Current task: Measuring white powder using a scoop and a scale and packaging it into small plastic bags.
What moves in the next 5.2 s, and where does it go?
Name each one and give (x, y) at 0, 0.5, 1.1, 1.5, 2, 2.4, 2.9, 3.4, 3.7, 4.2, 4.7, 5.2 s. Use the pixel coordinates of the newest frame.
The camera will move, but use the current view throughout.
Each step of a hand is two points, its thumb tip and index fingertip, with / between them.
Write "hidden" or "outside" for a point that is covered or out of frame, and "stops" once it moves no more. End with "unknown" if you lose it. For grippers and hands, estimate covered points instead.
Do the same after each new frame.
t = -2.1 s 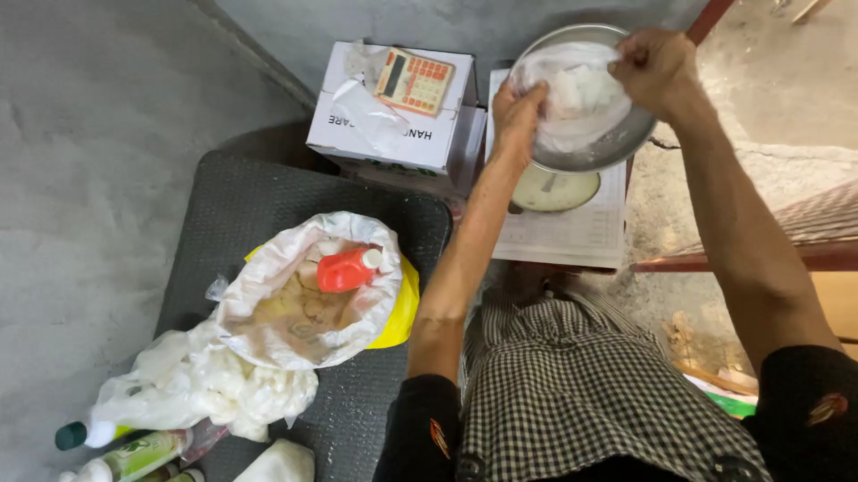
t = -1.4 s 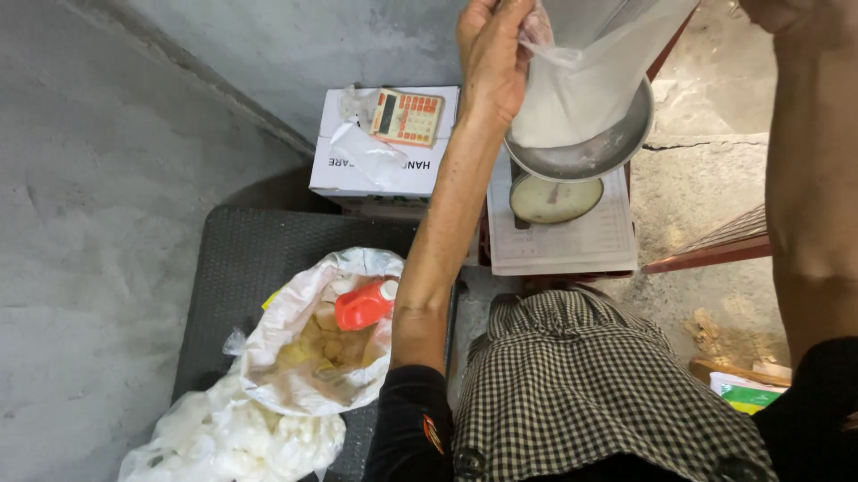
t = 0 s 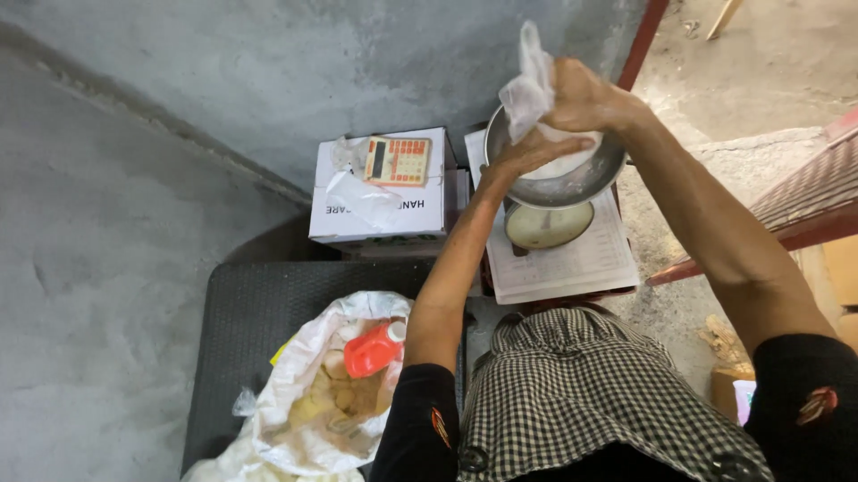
small clear plastic bag of white powder: (560, 150) (576, 140) (564, 151) (540, 138) (532, 133) (600, 153) (542, 166) (534, 132) (530, 136) (544, 135) (542, 165) (537, 165)
left hand: (577, 141)/(560, 110) (576, 131)/(576, 123) (585, 132)/(572, 112) (556, 131)/(543, 118) (531, 101)/(529, 94) (587, 126)/(586, 115) (536, 137)/(537, 132) (524, 140)/(527, 137) (527, 142)/(528, 135) (534, 157)/(533, 143) (535, 155)/(543, 153) (538, 158)/(541, 152)

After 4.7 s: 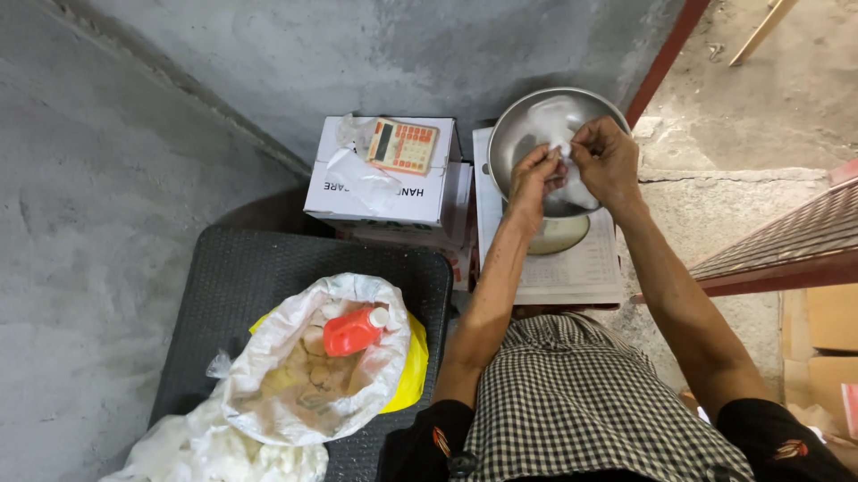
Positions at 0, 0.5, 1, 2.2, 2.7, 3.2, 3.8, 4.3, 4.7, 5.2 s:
small clear plastic bag of white powder: (563, 163) (562, 162) (579, 172) (435, 263) (317, 413) (229, 439) (254, 430) (242, 433) stops
left hand: (557, 153)/(564, 152) (560, 155)/(564, 150) (576, 172)/(570, 161) (384, 298)/(401, 269) (252, 481)/(246, 466) outside outside outside outside outside
right hand: (573, 147)/(579, 143) (573, 151)/(575, 147) (583, 142)/(584, 144) (366, 315)/(368, 307) (255, 452)/(239, 457) (178, 464)/(154, 458) (235, 462)/(212, 467) outside outside outside

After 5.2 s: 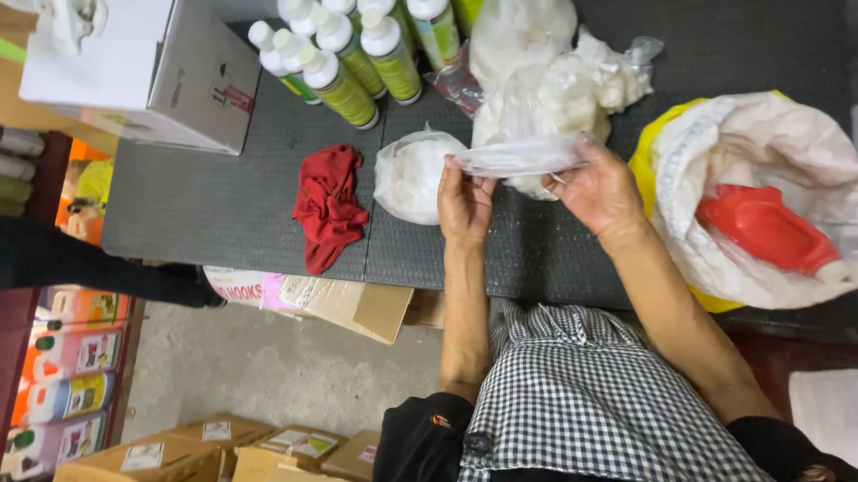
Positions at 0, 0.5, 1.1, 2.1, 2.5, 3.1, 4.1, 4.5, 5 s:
small clear plastic bag: (520, 158) (630, 226) (786, 341) outside outside outside outside outside outside
left hand: (456, 159)/(468, 155) (592, 191)/(606, 193) (700, 282)/(719, 279) (833, 375)/outside (846, 373)/outside outside outside outside outside
right hand: (585, 144)/(575, 145) (631, 260)/(648, 225) outside/(853, 322) outside outside outside outside outside outside

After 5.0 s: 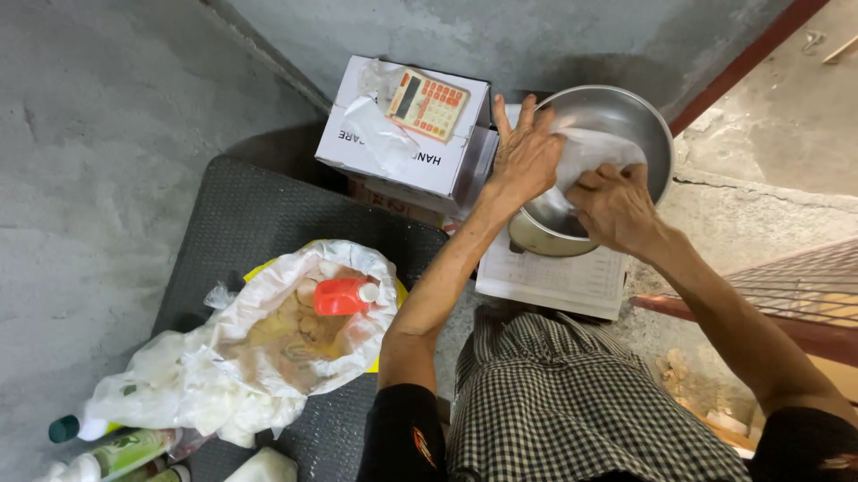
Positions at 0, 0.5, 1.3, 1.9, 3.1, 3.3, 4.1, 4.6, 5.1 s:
small clear plastic bag: (590, 161) (565, 180) (491, 249) stops
red plastic scoop with white cap: (343, 296) (343, 296) (343, 296) (351, 289) (351, 304) (345, 309) (344, 322) (334, 334) (321, 321)
white and yellow sack of powder: (308, 319) (308, 319) (308, 319) (318, 326) (336, 313) (308, 333) (317, 327) (315, 329) (286, 340)
left hand: (545, 156)/(551, 148) (534, 187)/(553, 181) (307, 321)/(287, 299) (237, 419)/(211, 413) (323, 401)/(324, 400) (269, 437)/(261, 437) (290, 414)/(283, 399) (290, 409)/(284, 394) (251, 414)/(244, 397)
right hand: (577, 216)/(574, 196) (578, 187)/(571, 173) (369, 327)/(356, 309) (307, 318)/(306, 313) (309, 329)/(310, 334) (305, 340)/(309, 341) (313, 348)/(303, 346) (303, 362)/(297, 353) (296, 348)/(290, 337)

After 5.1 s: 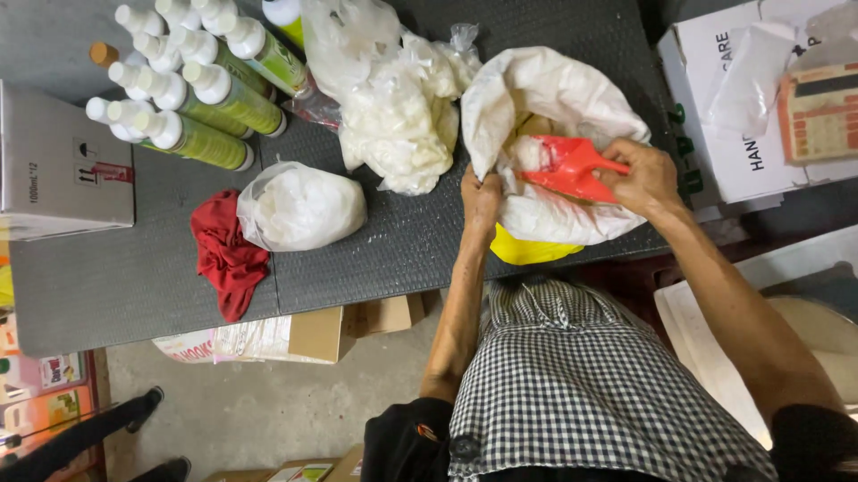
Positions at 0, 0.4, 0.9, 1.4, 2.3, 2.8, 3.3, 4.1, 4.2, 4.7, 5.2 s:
red plastic scoop with white cap: (570, 166) (564, 174) (583, 180) (566, 178) (628, 181) (734, 215) outside outside outside outside outside
white and yellow sack of powder: (556, 151) (569, 159) (578, 165) (584, 164) (591, 171) (607, 170) (594, 147) stops
left hand: (498, 179)/(501, 158) (508, 187)/(511, 160) (510, 201)/(508, 170) (498, 180)/(509, 170) (515, 146)/(503, 119) (583, 142)/(563, 100) outside outside outside outside outside
right hand: (596, 177)/(604, 163) (589, 183)/(598, 170) (595, 179)/(593, 172) (577, 187)/(576, 168) (648, 202)/(665, 193) (738, 247)/(759, 244) outside outside outside outside outside

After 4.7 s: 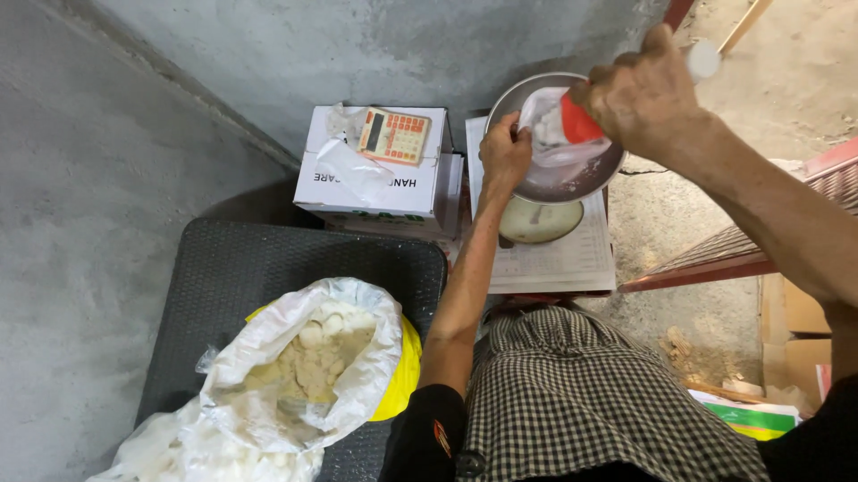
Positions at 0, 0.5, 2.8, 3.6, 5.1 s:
red plastic scoop with white cap: (583, 118) (569, 120) (423, 210) (325, 345) (307, 374)
white and yellow sack of powder: (308, 364) (308, 364) (308, 364) (348, 327) (320, 350)
left hand: (526, 130)/(518, 113) (524, 122)/(514, 107) (376, 263)/(374, 257) (339, 420)/(339, 412) (292, 437)/(285, 424)
right hand: (597, 102)/(602, 101) (587, 96)/(574, 99) (440, 245)/(439, 226) (322, 349)/(324, 348) (319, 364)/(314, 353)

